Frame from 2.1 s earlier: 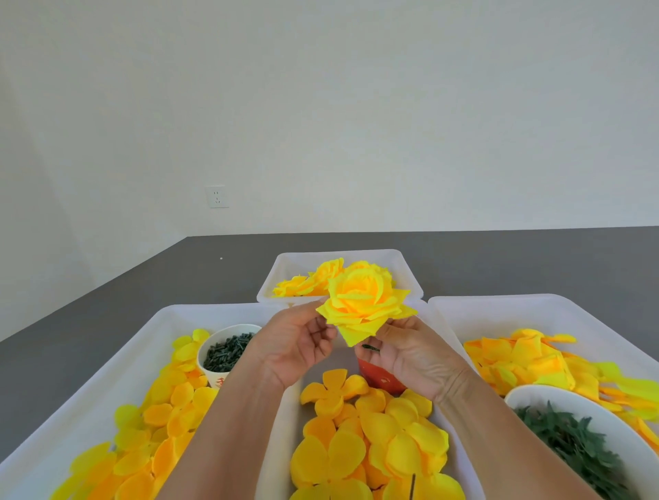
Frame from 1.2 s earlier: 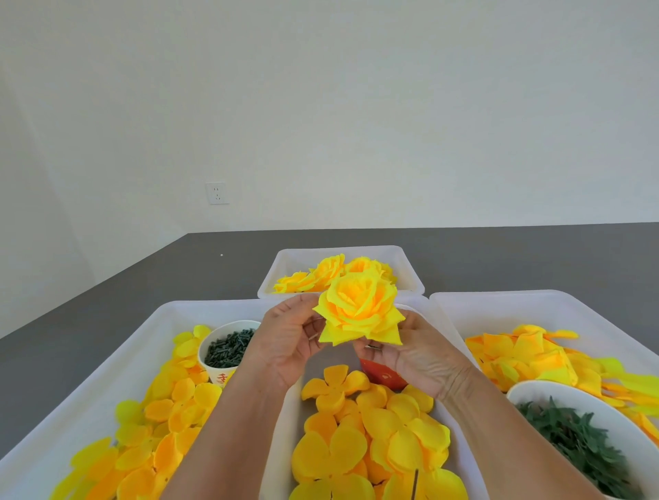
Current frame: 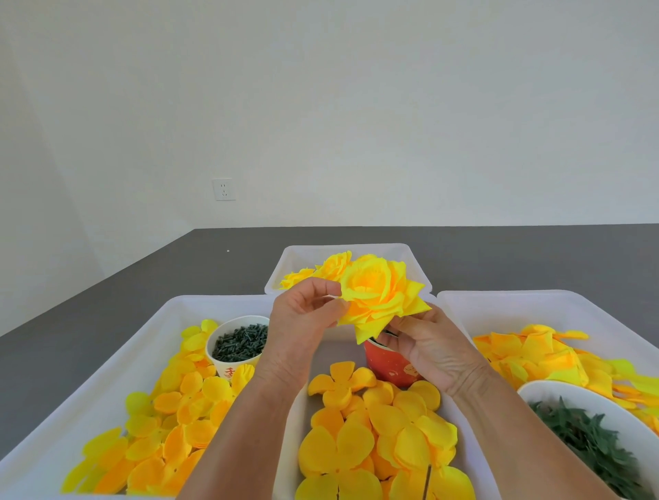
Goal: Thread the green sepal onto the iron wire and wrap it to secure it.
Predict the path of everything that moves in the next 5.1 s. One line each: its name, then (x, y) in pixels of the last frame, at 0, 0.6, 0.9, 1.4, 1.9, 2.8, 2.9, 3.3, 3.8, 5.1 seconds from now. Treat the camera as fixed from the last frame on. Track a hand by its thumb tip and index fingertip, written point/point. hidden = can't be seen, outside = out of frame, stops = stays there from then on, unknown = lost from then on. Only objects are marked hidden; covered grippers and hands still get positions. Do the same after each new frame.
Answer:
yellow artificial rose: (378, 294) (375, 295) (362, 311) (359, 318) (371, 307) (377, 294) (376, 295) (377, 292) (378, 294) (378, 304)
left hand: (343, 304)/(345, 293) (339, 292)/(355, 295) (335, 302)/(345, 298) (327, 306)/(336, 307) (337, 303)/(339, 307) (351, 318)/(357, 321) (350, 321)/(350, 323) (352, 317)/(354, 319) (350, 310)/(341, 313) (348, 295)/(346, 304)
right hand: (383, 313)/(371, 303) (376, 315)/(364, 305) (362, 327)/(355, 321) (363, 328)/(355, 321) (372, 316)/(363, 311) (377, 316)/(373, 314) (374, 316)/(370, 314) (379, 316)/(369, 311) (380, 317)/(370, 310) (376, 315)/(376, 308)

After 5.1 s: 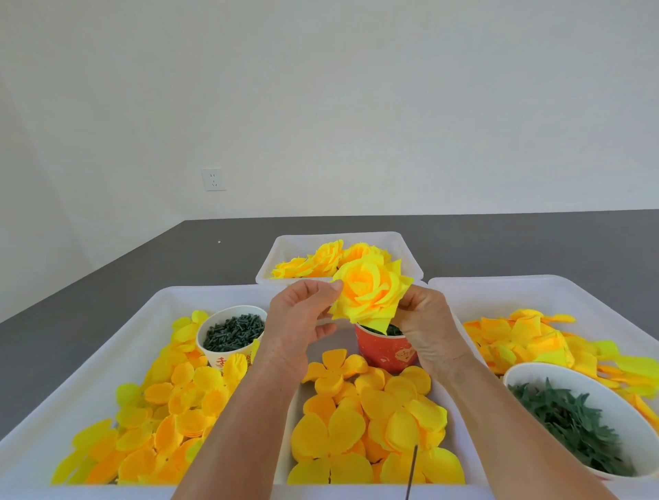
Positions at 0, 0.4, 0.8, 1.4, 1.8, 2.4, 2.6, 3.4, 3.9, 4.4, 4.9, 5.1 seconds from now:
yellow artificial rose: (369, 291) (364, 299) (364, 304) (359, 311) (365, 292) (362, 300) (361, 301) (399, 267) (425, 232) (402, 244) (400, 249) (401, 251)
left hand: (338, 282)/(337, 291) (333, 288)/(332, 297) (336, 283)/(333, 282) (344, 280)/(345, 281) (335, 280)/(340, 275) (337, 289)/(339, 300) (330, 283)/(338, 289) (335, 283)/(346, 295) (344, 295)/(355, 308) (354, 299)/(362, 313) stops
right hand: (367, 302)/(366, 295) (367, 305)/(361, 294) (369, 301)/(373, 311) (362, 308)/(357, 297) (363, 307)/(359, 302) (354, 317)/(358, 312) (354, 314)/(356, 306) (390, 287)/(404, 294) (420, 251)/(430, 256) (406, 255)/(415, 258) (404, 264)/(412, 267) (405, 262)/(422, 253)

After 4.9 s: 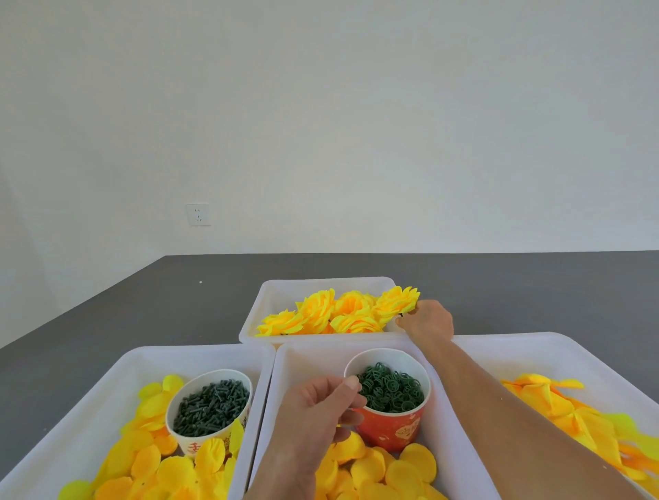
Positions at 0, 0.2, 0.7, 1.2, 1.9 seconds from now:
left hand: (354, 377)/(363, 394) (354, 377)/(364, 393) (345, 375)/(359, 387) (348, 395)/(369, 417) (478, 489)/outside
right hand: (400, 318)/(408, 321) (401, 316)/(418, 306) (420, 316)/(416, 313) (368, 369)/(390, 385) outside

